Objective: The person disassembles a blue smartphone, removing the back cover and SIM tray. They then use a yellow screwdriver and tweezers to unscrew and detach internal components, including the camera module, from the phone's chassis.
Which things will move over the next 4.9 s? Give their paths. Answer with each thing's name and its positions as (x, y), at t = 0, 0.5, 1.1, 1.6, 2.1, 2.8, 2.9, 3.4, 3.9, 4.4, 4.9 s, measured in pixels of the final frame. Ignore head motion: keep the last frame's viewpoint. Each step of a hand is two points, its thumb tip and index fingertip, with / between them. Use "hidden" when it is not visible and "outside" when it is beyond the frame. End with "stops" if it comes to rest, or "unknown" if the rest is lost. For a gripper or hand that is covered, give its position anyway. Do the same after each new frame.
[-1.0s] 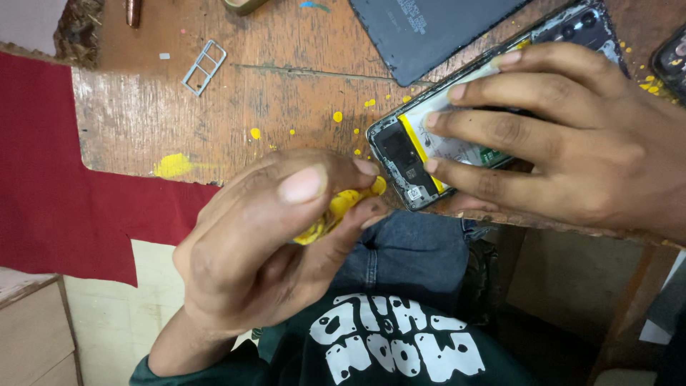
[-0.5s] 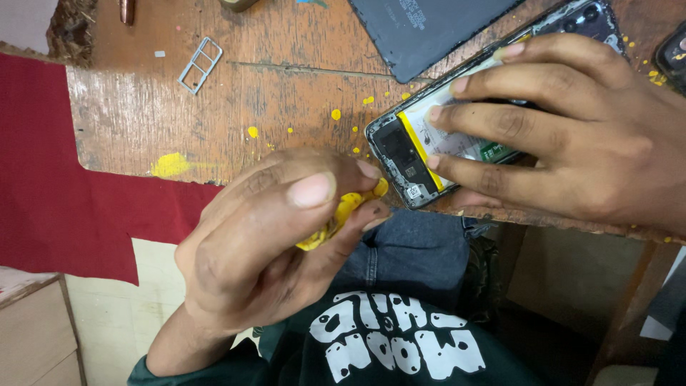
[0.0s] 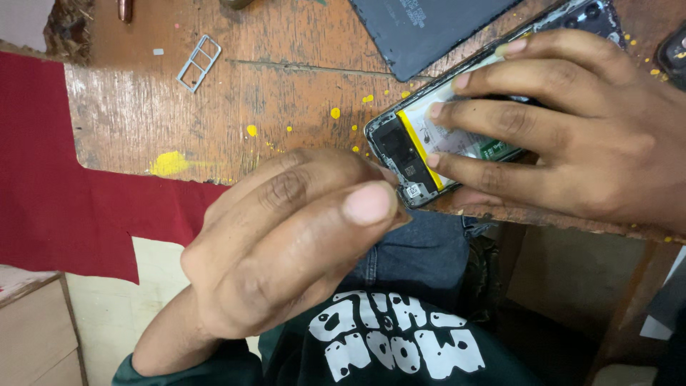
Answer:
yellow screwdriver: (388, 217) (444, 228) (438, 230) (433, 231) (430, 174) (371, 169) (375, 169) hidden hidden hidden hidden
left hand: (394, 196)/(376, 175) (492, 222)/(512, 191) (463, 210)/(472, 161) (440, 185)/(448, 133) (426, 204)/(454, 164) (384, 181)/(344, 137) (387, 184)/(350, 144) (395, 156)/(356, 113) (389, 172)/(351, 129) (395, 176)/(366, 135) (447, 196)/(445, 140)
right hand: (468, 212)/(441, 162) (490, 207)/(446, 164) (485, 215)/(452, 172) (483, 220)/(440, 171) (477, 218)/(449, 175) (486, 221)/(448, 171) (485, 219)/(445, 168) (482, 219)/(440, 168) (478, 218)/(440, 165) (477, 219)/(441, 165) (486, 206)/(449, 178)

